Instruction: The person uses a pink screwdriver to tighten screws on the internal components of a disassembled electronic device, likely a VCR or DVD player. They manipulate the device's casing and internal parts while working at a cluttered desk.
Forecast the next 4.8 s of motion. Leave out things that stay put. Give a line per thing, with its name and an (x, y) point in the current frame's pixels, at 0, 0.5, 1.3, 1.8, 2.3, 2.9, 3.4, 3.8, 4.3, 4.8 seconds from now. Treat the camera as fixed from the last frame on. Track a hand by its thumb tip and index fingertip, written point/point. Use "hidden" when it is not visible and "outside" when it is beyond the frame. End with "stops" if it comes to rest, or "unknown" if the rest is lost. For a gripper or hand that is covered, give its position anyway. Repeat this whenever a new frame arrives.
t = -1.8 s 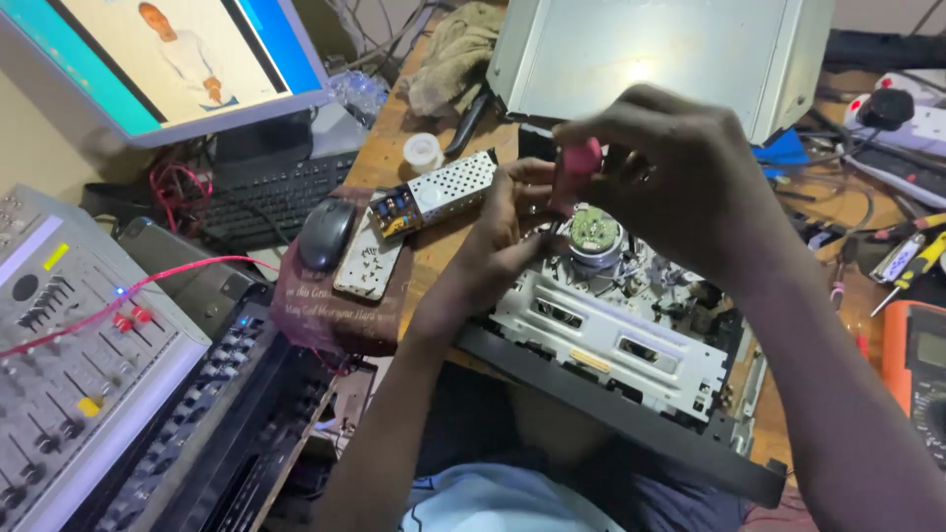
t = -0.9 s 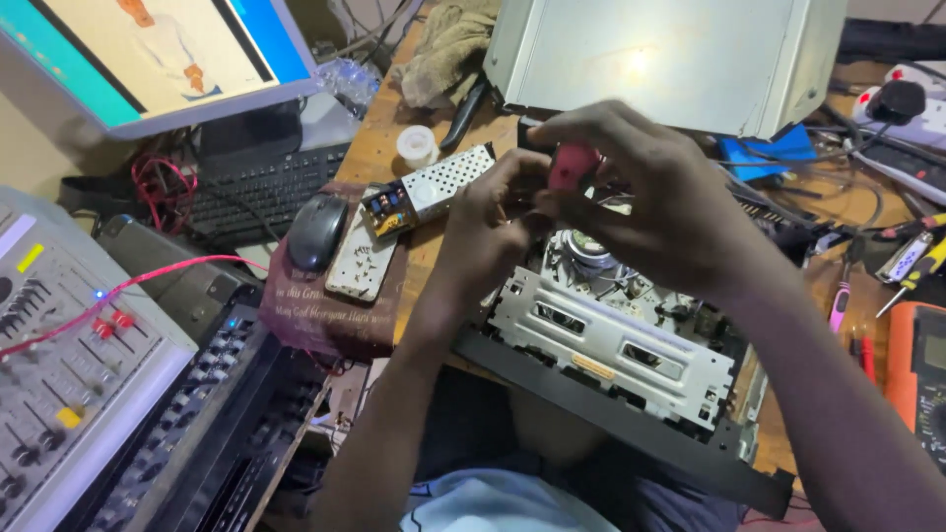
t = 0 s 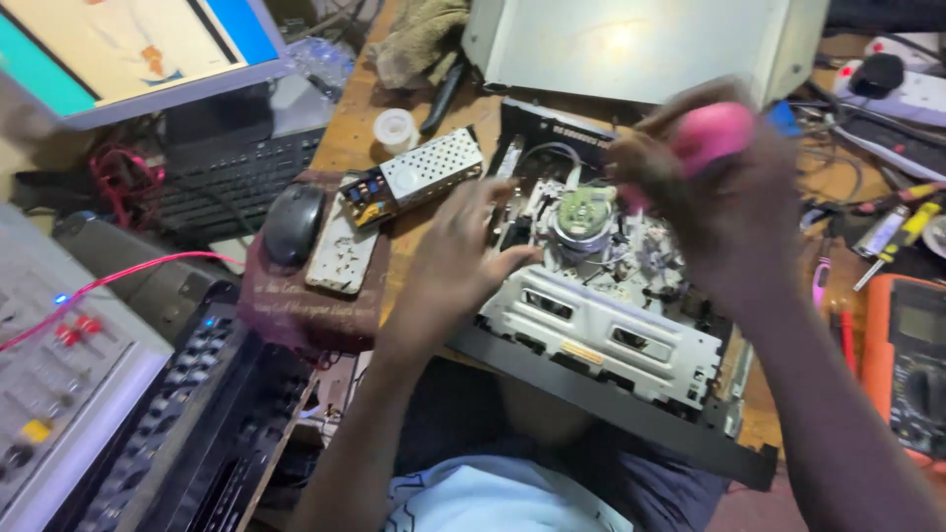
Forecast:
pink-handled screwdriver: (683, 154) (807, 247) (757, 217) (730, 279) (601, 268) (547, 295) (562, 319) (583, 334) (625, 365) (565, 345)
open VCR chassis with tape mechanism: (609, 281) (609, 281) (609, 281) (609, 281) (611, 257) (615, 263) (614, 269) (606, 282) stops
left hand: (543, 256)/(513, 190) (518, 241)/(508, 245) (523, 337)/(538, 250) (483, 280)/(497, 211) (490, 315)/(463, 315) (456, 354)/(450, 254) (474, 395)/(439, 345) (429, 390)/(425, 310) (452, 396)/(451, 357) (446, 397)/(452, 334)
right hand: (616, 138)/(646, 143) (806, 176)/(829, 174) (790, 174)/(785, 145) (753, 246)/(748, 258) (563, 300)/(560, 241) (508, 342)/(527, 249) (522, 363)/(531, 282) (552, 360)/(538, 296) (640, 346)/(644, 366) (580, 326)/(594, 347)

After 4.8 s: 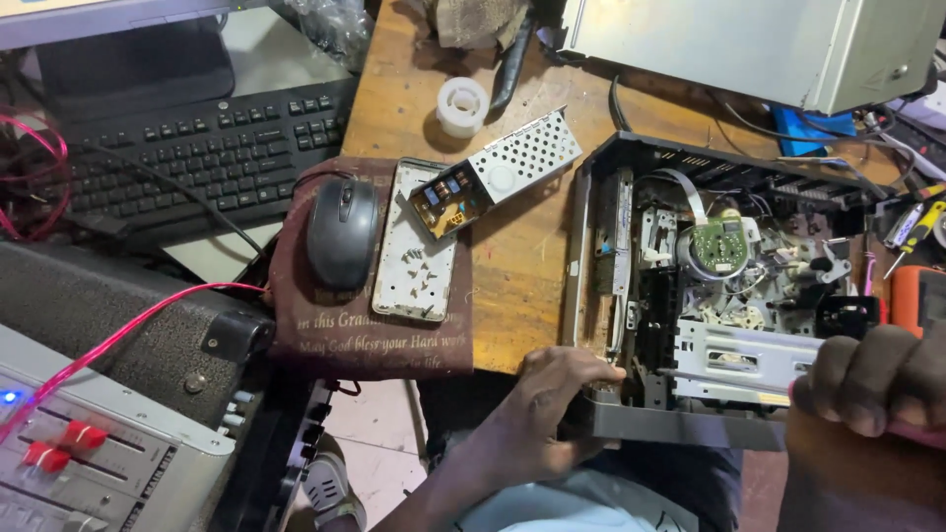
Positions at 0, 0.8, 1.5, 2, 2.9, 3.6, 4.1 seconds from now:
pink-handled screwdriver: (872, 420) outside outside (872, 363) (818, 369) outside outside
open VCR chassis with tape mechanism: (727, 296) (755, 309) (801, 310) (789, 307) (792, 315) (757, 313) (756, 324)
left hand: (617, 446)/(619, 376) (672, 387)/(657, 401) (689, 404)/(681, 397) (648, 405)/(655, 399) (644, 412)/(663, 397) (681, 393)/(680, 393) (679, 412)/(685, 421)
right hand: (924, 409)/(915, 422) outside outside (827, 388)/(830, 344) (785, 414)/(756, 339) (923, 433)/(901, 420) (911, 453)/(901, 439)

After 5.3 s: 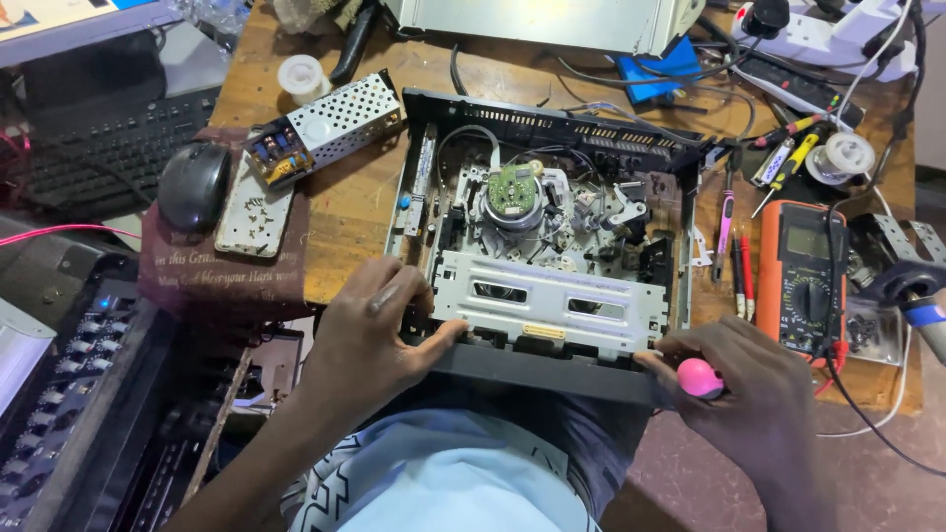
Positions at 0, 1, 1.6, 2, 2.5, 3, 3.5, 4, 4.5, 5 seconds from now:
pink-handled screwdriver: (699, 380) (736, 370) (914, 379) (813, 321) (821, 316) (819, 309) (829, 301) (836, 254) (859, 267) (884, 269)
open VCR chassis with tape mechanism: (544, 248) (543, 247) (542, 236) (551, 233) (556, 233) (563, 235) (578, 236) (581, 242) (586, 241) (588, 238)
left hand: (461, 328)/(421, 312) (591, 361)/(628, 279) (555, 343)/(603, 272) (575, 339)/(611, 273) (582, 337)/(612, 274) (593, 338)/(616, 275) (594, 344)/(623, 278) (574, 351)/(612, 283) (590, 351)/(635, 283) (597, 356)/(637, 279)
right hand: (642, 359)/(662, 355) (697, 363)/(683, 362) (942, 360)/(912, 327) (867, 300)/(801, 305) (871, 282)/(797, 294) (855, 275)/(776, 291) (832, 289)/(736, 307) (890, 196)/(794, 208) (922, 208)/(807, 222) outside/(830, 226)

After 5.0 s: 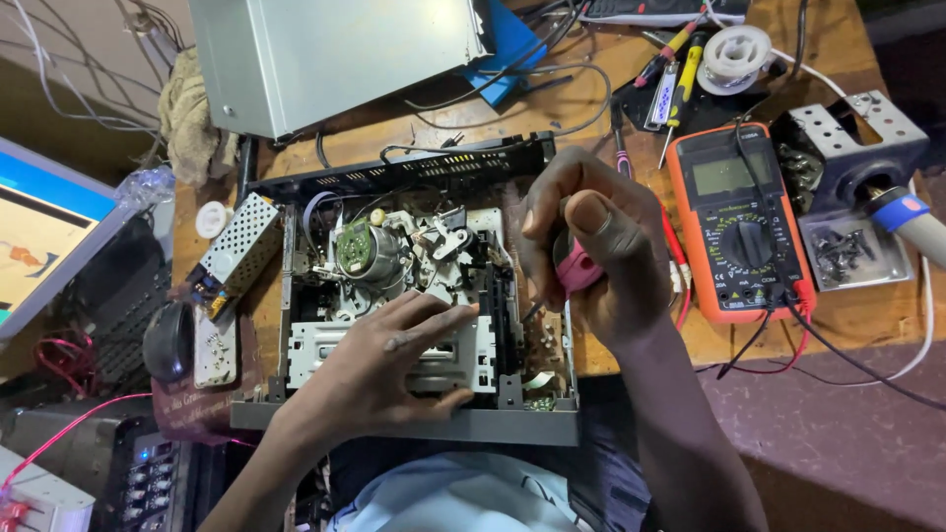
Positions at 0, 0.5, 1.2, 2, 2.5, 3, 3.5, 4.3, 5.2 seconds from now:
pink-handled screwdriver: (573, 270) (563, 274) (390, 404) (458, 387) (473, 367) (503, 371) (503, 369) (456, 356) (491, 318)
open VCR chassis with tape mechanism: (414, 288) (414, 292) (413, 293) (395, 286) (406, 288) (406, 290) (403, 292) (398, 294) (388, 298)
left hand: (469, 399)/(481, 309) (472, 387)/(482, 288) (427, 400)/(472, 286) (389, 403)/(399, 314) (389, 402)/(409, 312) (384, 401)/(407, 314) (384, 402)/(404, 317) (380, 408)/(398, 321) (515, 342)/(494, 298)
right hand: (574, 204)/(536, 229) (558, 208)/(527, 234) (392, 383)/(420, 362) (460, 406)/(482, 337) (488, 333)/(486, 330) (532, 343)/(516, 336) (528, 335)/(516, 333) (432, 335)/(458, 316) (433, 351)/(458, 305)

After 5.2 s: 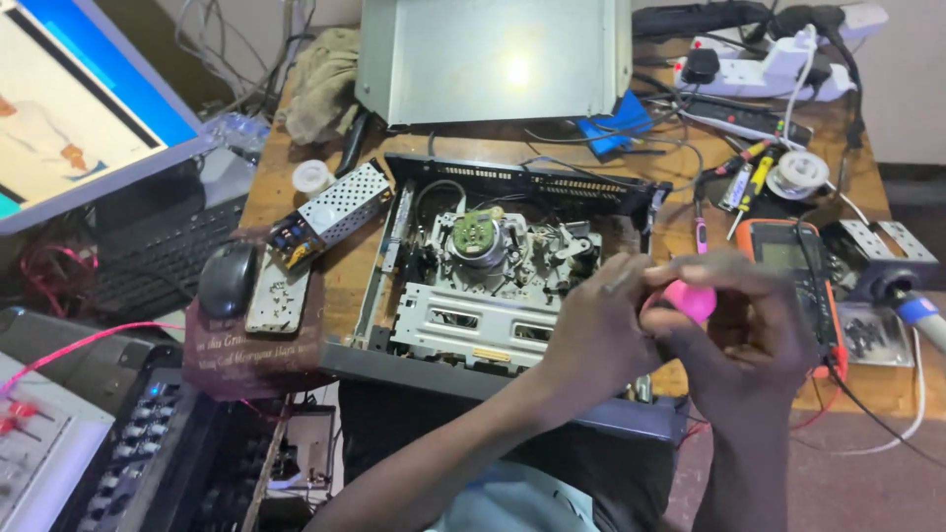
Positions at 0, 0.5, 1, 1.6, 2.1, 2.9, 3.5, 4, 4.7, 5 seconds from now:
pink-handled screwdriver: (684, 303) (683, 315) (650, 283) (668, 302) (694, 304) (680, 303) (654, 289) (631, 283) stops
left hand: (673, 334)/(666, 293) (676, 332)/(660, 294) (664, 323)/(620, 299) (673, 349)/(650, 313) (684, 345)/(672, 315) (696, 347)/(683, 300) (698, 328)/(642, 280) (694, 308)/(636, 271) stops
right hand: (648, 315)/(687, 280) (656, 330)/(665, 277) (633, 327)/(671, 293) (662, 334)/(682, 273) (677, 336)/(688, 248) (669, 328)/(715, 251) (640, 352)/(628, 335) (628, 351)/(629, 341) (629, 366)/(629, 352) (625, 357)/(632, 354)

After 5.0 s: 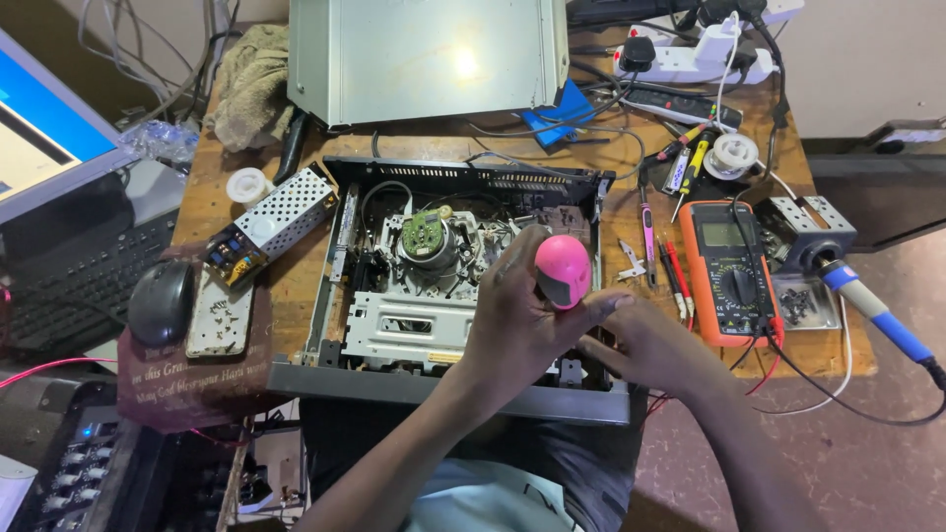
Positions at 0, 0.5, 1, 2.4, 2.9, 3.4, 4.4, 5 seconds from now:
pink-handled screwdriver: (562, 273) (580, 287) (601, 299) (625, 287) (618, 264) (606, 253) (609, 262) (703, 311)
left hand: (619, 296)/(568, 266) (631, 308)/(581, 270) (632, 324)/(588, 290) (616, 327)/(633, 276) (608, 309)/(616, 266) (596, 298)/(610, 270) (606, 311)/(612, 275) (477, 377)/(493, 309)
right hand: (573, 347)/(579, 342) (582, 342)/(590, 336) (612, 319)/(611, 322) (600, 305)/(628, 258) (592, 333)/(592, 312) (592, 333)/(587, 323) (747, 281)/(756, 241) (703, 306)/(757, 264)

